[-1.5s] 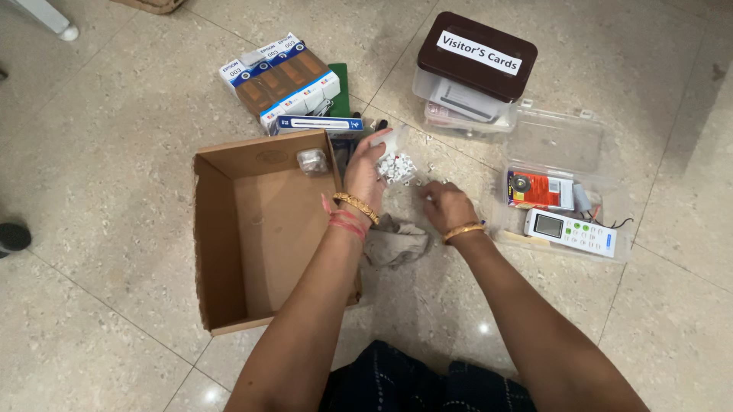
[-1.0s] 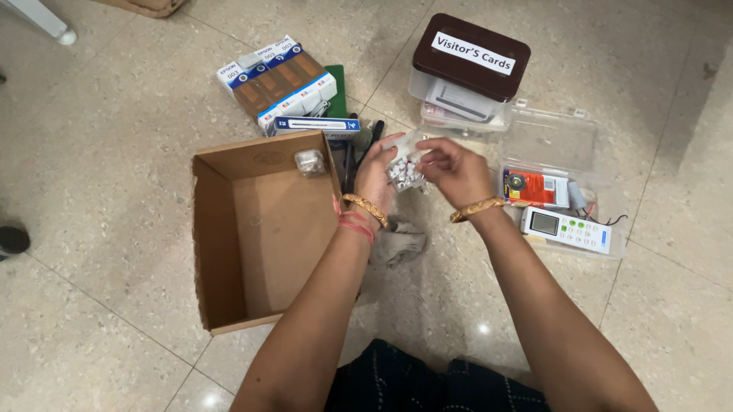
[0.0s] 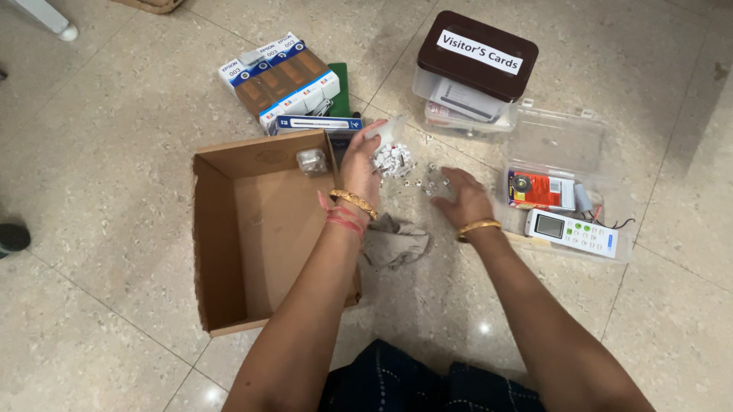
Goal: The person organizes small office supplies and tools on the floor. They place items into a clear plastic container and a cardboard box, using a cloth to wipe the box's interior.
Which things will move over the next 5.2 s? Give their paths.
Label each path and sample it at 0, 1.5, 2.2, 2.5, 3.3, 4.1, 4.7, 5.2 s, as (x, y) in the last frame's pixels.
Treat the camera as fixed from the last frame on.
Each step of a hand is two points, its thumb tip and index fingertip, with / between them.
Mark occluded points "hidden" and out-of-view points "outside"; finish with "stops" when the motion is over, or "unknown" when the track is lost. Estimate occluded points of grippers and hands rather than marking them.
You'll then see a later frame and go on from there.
small clear box of white cable clips: (392, 156) (390, 153) (399, 160) (397, 156) (399, 155) (370, 128) (373, 130) (383, 139)
left hand: (376, 139)/(382, 122) (373, 137)/(379, 119) (384, 141)/(392, 125) (382, 137)/(390, 121) (385, 137)/(394, 120) (354, 112)/(361, 94) (357, 114)/(364, 96) (368, 121)/(375, 104)
right hand: (435, 200)/(444, 171) (419, 200)/(409, 194) (441, 176)/(440, 169) (433, 158)/(429, 147) (443, 157)/(443, 150) (399, 161)/(402, 151) (396, 169)/(396, 153) (401, 178)/(397, 166)

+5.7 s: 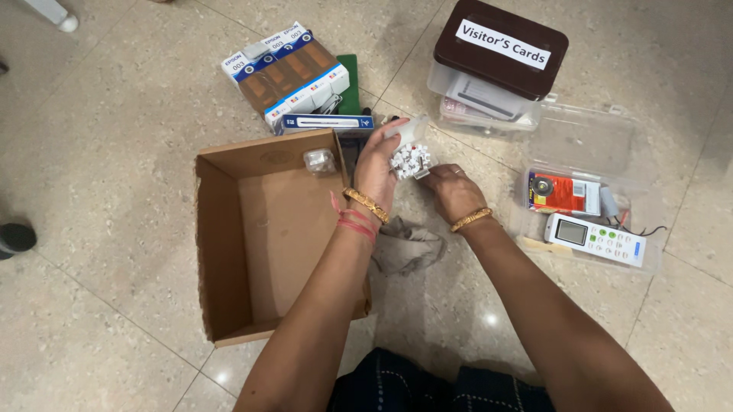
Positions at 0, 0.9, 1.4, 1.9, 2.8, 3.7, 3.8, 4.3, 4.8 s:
small clear box of white cable clips: (410, 156) (428, 173) (428, 170) (421, 174) (438, 177) (427, 181) (430, 180) (431, 183) (454, 175)
left hand: (395, 137)/(405, 120) (423, 153)/(433, 137) (412, 149)/(422, 133) (406, 155)/(417, 138) (426, 155)/(435, 138) (413, 161)/(422, 146) (414, 162)/(423, 146) (417, 162)/(427, 146) (438, 153)/(450, 136)
right hand: (438, 188)/(424, 176) (448, 178)/(447, 170) (449, 206)/(447, 189) (442, 205)/(446, 195) (504, 224)/(503, 217) (467, 204)/(471, 192) (469, 205)/(468, 191) (474, 189)/(479, 184) (507, 162)/(507, 148)

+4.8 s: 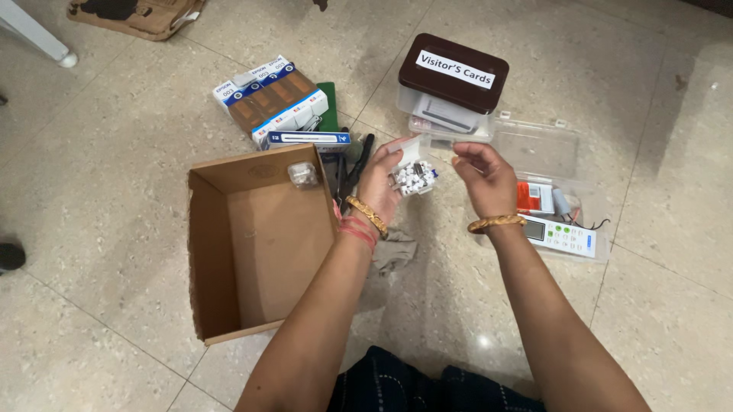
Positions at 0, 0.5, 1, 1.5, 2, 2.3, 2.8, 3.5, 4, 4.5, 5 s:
small clear box of white cable clips: (413, 173) (449, 155) (451, 160) (451, 161) (454, 169) (449, 163) (448, 165) (452, 168) (450, 164) (452, 162) (464, 157)
left hand: (398, 153)/(408, 139) (441, 165)/(428, 136) (441, 169)/(438, 150) (452, 180)/(440, 151) (437, 143)/(446, 153) (441, 154)/(441, 150) (438, 165)/(437, 151) (448, 165)/(451, 151) (438, 159)/(444, 145) (442, 158)/(447, 146) (457, 155)/(459, 139)
right hand: (455, 158)/(455, 146) (477, 160)/(472, 149) (468, 174)/(476, 157) (467, 154)/(478, 160) (490, 137)/(473, 142) (474, 167)/(466, 156) (471, 174)/(465, 156) (475, 167)/(468, 154) (461, 185)/(460, 148) (457, 179)/(463, 144) (481, 163)/(479, 138)

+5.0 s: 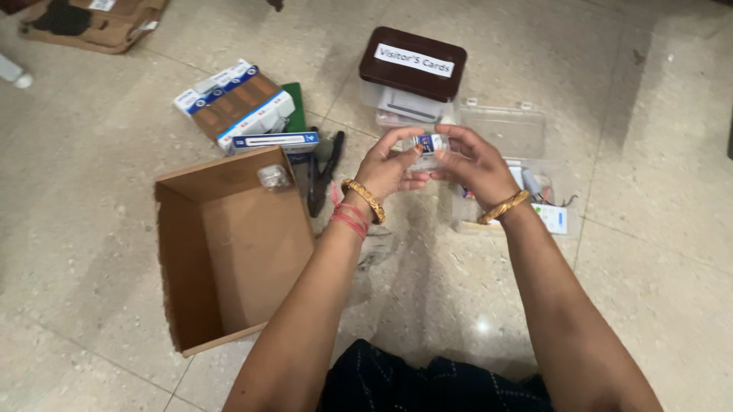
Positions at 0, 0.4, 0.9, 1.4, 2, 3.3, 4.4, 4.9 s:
small clear box of white cable clips: (426, 150) (515, 173) (486, 206) (478, 206) (483, 189) (455, 182) (451, 191) (445, 193)
grey cylindrical capacitor with black wires: (531, 182) (531, 182) (531, 182) (531, 182) hidden (479, 206) stops
left hand: (420, 148)/(421, 133) (458, 158)/(457, 149) (460, 203)/(459, 201) (458, 208)/(455, 207) (488, 187)/(476, 183) (455, 178)/(445, 176) (453, 187)/(442, 186) (447, 189)/(437, 187)
right hand: (441, 154)/(438, 130) (526, 177)/(529, 161) (489, 207)/(500, 198) (482, 206)/(496, 206) (521, 188)/(517, 181) (490, 220)/(492, 201) (502, 205)/(503, 195) (496, 207)/(487, 199)

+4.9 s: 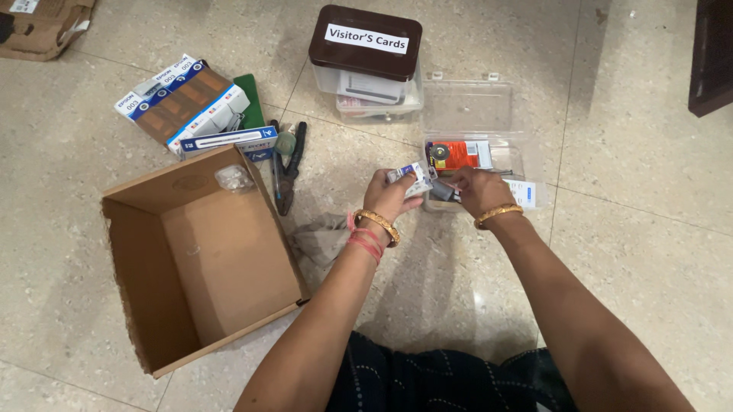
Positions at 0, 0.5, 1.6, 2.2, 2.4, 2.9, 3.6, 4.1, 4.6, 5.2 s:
small clear box of white cable clips: (411, 179) (415, 179) (433, 178) (448, 168) (452, 162) (517, 149) (509, 158) (502, 153) stops
white remote control: (513, 193) (513, 193) (513, 193) (513, 193) (513, 193) (513, 193) (513, 193) (498, 180) (491, 181) (485, 185)
thin metal rod: (490, 172) (490, 172) (491, 174) (505, 161) (506, 179) hidden hidden hidden hidden hidden
left hand: (412, 175)/(403, 174) (414, 175)/(405, 174) (427, 181)/(417, 174) (434, 167)/(433, 168) (438, 163)/(437, 164) (459, 169)/(454, 168) (433, 183)/(430, 181) (447, 212)/(444, 196) (444, 226)/(434, 204) (433, 203)/(430, 191)
right hand: (464, 187)/(455, 180) (453, 194)/(448, 191) (518, 173)/(516, 167) (536, 148)/(527, 145) (508, 153)/(495, 150) (514, 155)/(517, 162) (520, 172)/(521, 148) (505, 204)/(505, 174) (511, 194)/(503, 169) (499, 194)/(488, 190)

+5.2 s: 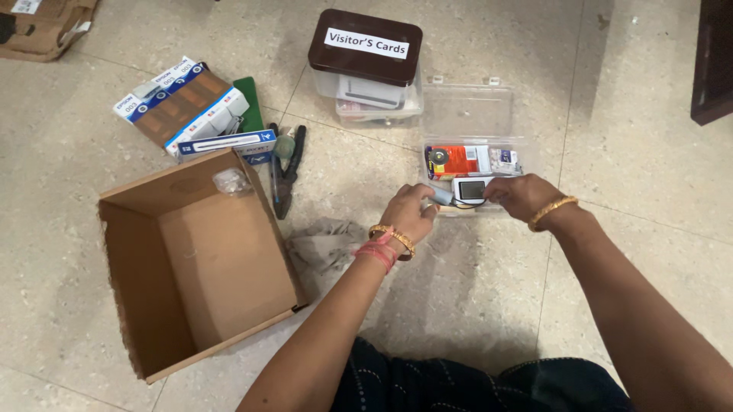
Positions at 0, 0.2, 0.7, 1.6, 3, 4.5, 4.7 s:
small clear packet with green item: (284, 147) (284, 147) (284, 147) (284, 147) (336, 147) (512, 158) (510, 159)
black-handled pliers: (284, 181) (284, 181) (284, 181) (289, 167) (294, 178) stops
left hand: (433, 208)/(430, 196) (427, 206)/(425, 197) (417, 217)/(409, 204) (313, 182)/(294, 176) (343, 159)/(331, 140) (419, 204)/(409, 191) (417, 208)/(406, 195)
right hand: (501, 199)/(489, 195) (505, 196)/(487, 185) (464, 192)/(458, 190) (381, 207)/(382, 199) (373, 196)/(369, 178) (510, 167)/(514, 156) (516, 162)/(509, 156)

